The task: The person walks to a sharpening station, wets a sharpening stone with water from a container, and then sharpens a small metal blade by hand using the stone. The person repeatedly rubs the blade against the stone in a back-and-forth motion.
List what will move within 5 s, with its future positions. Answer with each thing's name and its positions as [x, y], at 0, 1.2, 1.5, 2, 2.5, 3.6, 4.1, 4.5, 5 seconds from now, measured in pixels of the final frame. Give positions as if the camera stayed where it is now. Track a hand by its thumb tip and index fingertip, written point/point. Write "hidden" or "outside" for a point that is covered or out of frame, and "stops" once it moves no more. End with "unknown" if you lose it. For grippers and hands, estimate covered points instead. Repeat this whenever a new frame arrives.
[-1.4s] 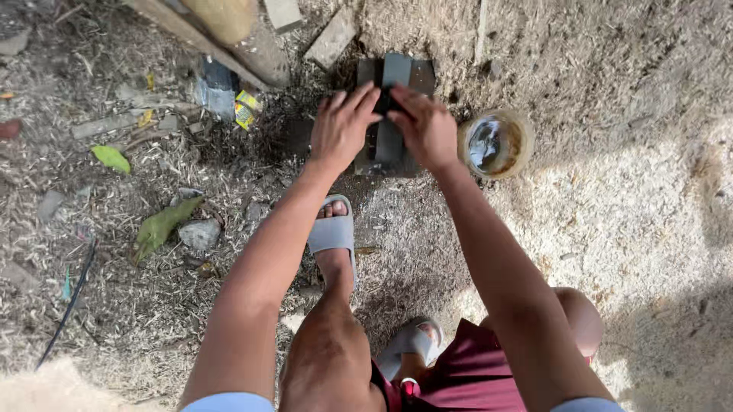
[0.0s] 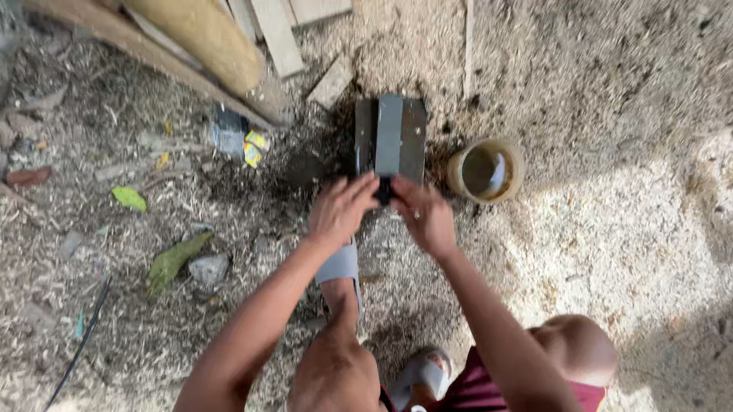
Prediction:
small dark metal blade: [385, 190] [374, 131] [379, 162] [367, 138] [375, 155] [378, 137] [384, 156] [386, 153] [395, 181]
left hand: [368, 184]/[376, 165] [379, 148]/[367, 125] [387, 162]/[374, 143] [386, 152]/[366, 130] [388, 161]/[373, 141] [398, 151]/[379, 126] [404, 168]/[392, 144] [399, 166]/[390, 143] [393, 169]/[386, 147]
right hand: [391, 183]/[393, 166] [392, 150]/[391, 133] [394, 165]/[392, 150] [387, 161]/[387, 144] [395, 172]/[392, 149] [386, 162]/[385, 146] [398, 175]/[397, 156] [416, 167]/[414, 150] [401, 185]/[402, 167]

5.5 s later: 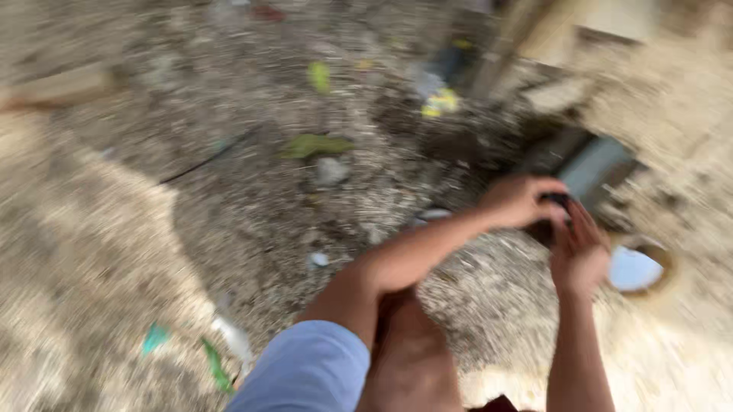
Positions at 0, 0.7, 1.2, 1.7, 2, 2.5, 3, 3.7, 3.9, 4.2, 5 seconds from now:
small dark metal blade: [557, 203] [544, 214] [566, 191] [571, 175] [573, 179] [576, 176] [555, 213] [570, 187] [558, 208] [549, 220] [547, 224]
left hand: [559, 217]/[560, 193] [558, 213]/[558, 189] [565, 210]/[562, 182] [570, 200]/[560, 172] [574, 205]/[566, 175] [588, 204]/[580, 170] [574, 216]/[567, 185] [567, 210]/[558, 182] [568, 218]/[562, 192] [567, 226]/[564, 195] [569, 220]/[569, 189]
right hand: [556, 225]/[565, 213] [569, 221]/[585, 206] [563, 218]/[577, 204] [575, 206]/[585, 189] [568, 209]/[581, 192] [569, 212]/[575, 198] [570, 218]/[581, 203] [578, 212]/[586, 196] [564, 221]/[575, 207] [565, 229]/[579, 211] [570, 223]/[584, 206]

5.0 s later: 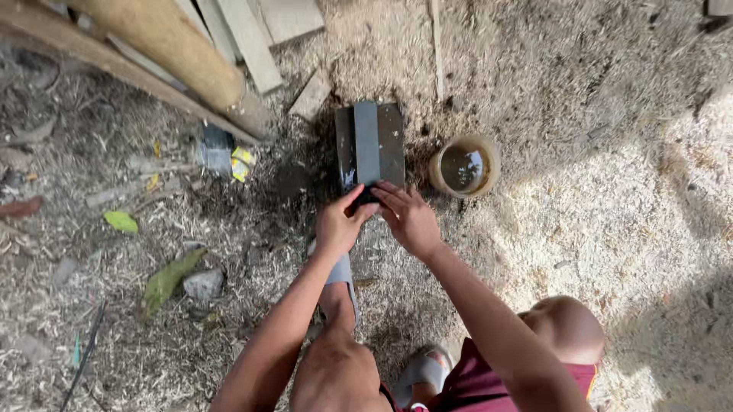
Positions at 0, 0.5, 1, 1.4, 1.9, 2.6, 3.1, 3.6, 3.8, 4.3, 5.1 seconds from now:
small dark metal blade: [366, 197] [367, 165] [364, 149] [369, 148] [369, 174] [373, 144] [372, 169] [370, 210] [372, 148] [371, 164] [369, 168]
left hand: [376, 182]/[361, 159] [375, 182]/[364, 163] [379, 169]/[361, 145] [364, 180]/[359, 160] [370, 186]/[364, 167] [367, 175]/[364, 153] [368, 182]/[364, 163] [368, 199]/[364, 178] [368, 177]/[363, 158] stops
right hand: [377, 184]/[374, 165] [383, 178]/[378, 162] [384, 169]/[378, 152] [371, 175]/[371, 151] [368, 185]/[367, 160] [371, 166]/[372, 144] [375, 180]/[372, 157] [369, 195]/[368, 173] [374, 176]/[372, 154] stops

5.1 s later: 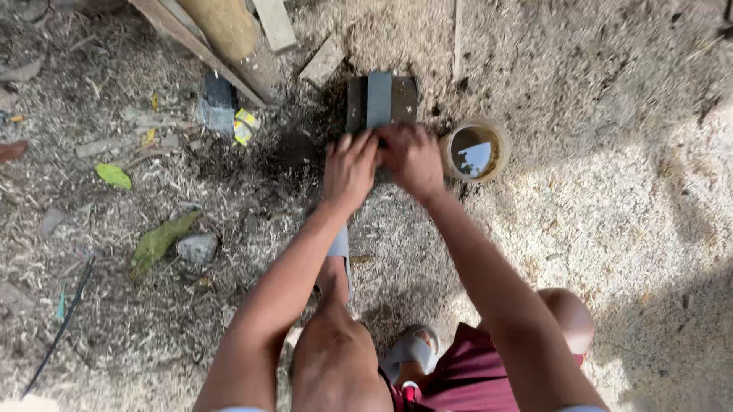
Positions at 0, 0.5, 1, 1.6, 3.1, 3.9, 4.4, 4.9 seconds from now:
small dark metal blade: [379, 143] [380, 171] [384, 147] [383, 151] [375, 120] [380, 125] [386, 159] [384, 158]
right hand: [381, 154]/[381, 133] [381, 162]/[382, 140] [384, 155]/[385, 132] [385, 162]/[392, 141] [385, 148]/[389, 129] [388, 149]/[389, 131] [389, 158]/[393, 137] [393, 155]/[398, 133]

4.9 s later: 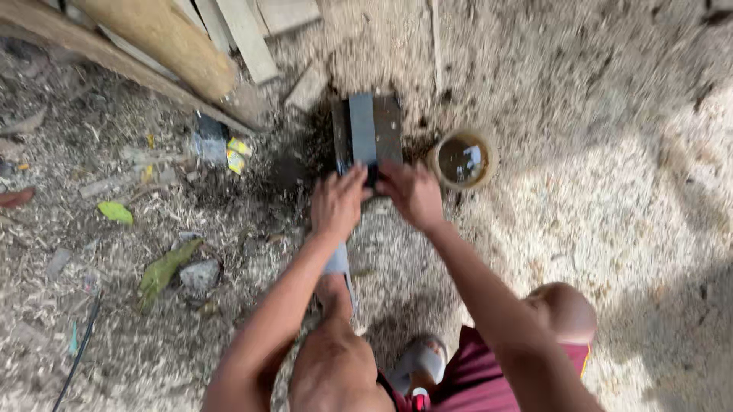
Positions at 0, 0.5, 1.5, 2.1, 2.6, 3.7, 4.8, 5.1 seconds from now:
small dark metal blade: [372, 176] [362, 141] [377, 182] [367, 140] [368, 170] [366, 158] [371, 151] [373, 155]

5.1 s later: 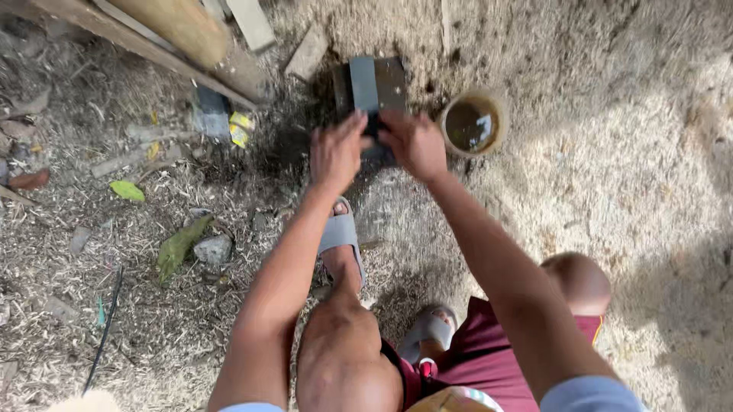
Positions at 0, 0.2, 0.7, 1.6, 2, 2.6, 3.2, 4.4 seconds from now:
small dark metal blade: [373, 126] [376, 154] [374, 141] [358, 115] [360, 138] [355, 125] [354, 141] [350, 119]
left hand: [366, 150]/[364, 128] [372, 161]/[366, 139] [364, 150]/[363, 125] [352, 133]/[351, 110] [364, 145]/[350, 118] [362, 139]/[362, 125] [368, 145]/[352, 124] [366, 128]/[350, 108]
right hand: [383, 143]/[383, 125] [382, 153]/[383, 133] [382, 143]/[385, 118] [369, 130]/[374, 108] [380, 139]/[376, 125] [374, 145]/[368, 127] [365, 145]/[360, 128] [374, 137]/[372, 118]

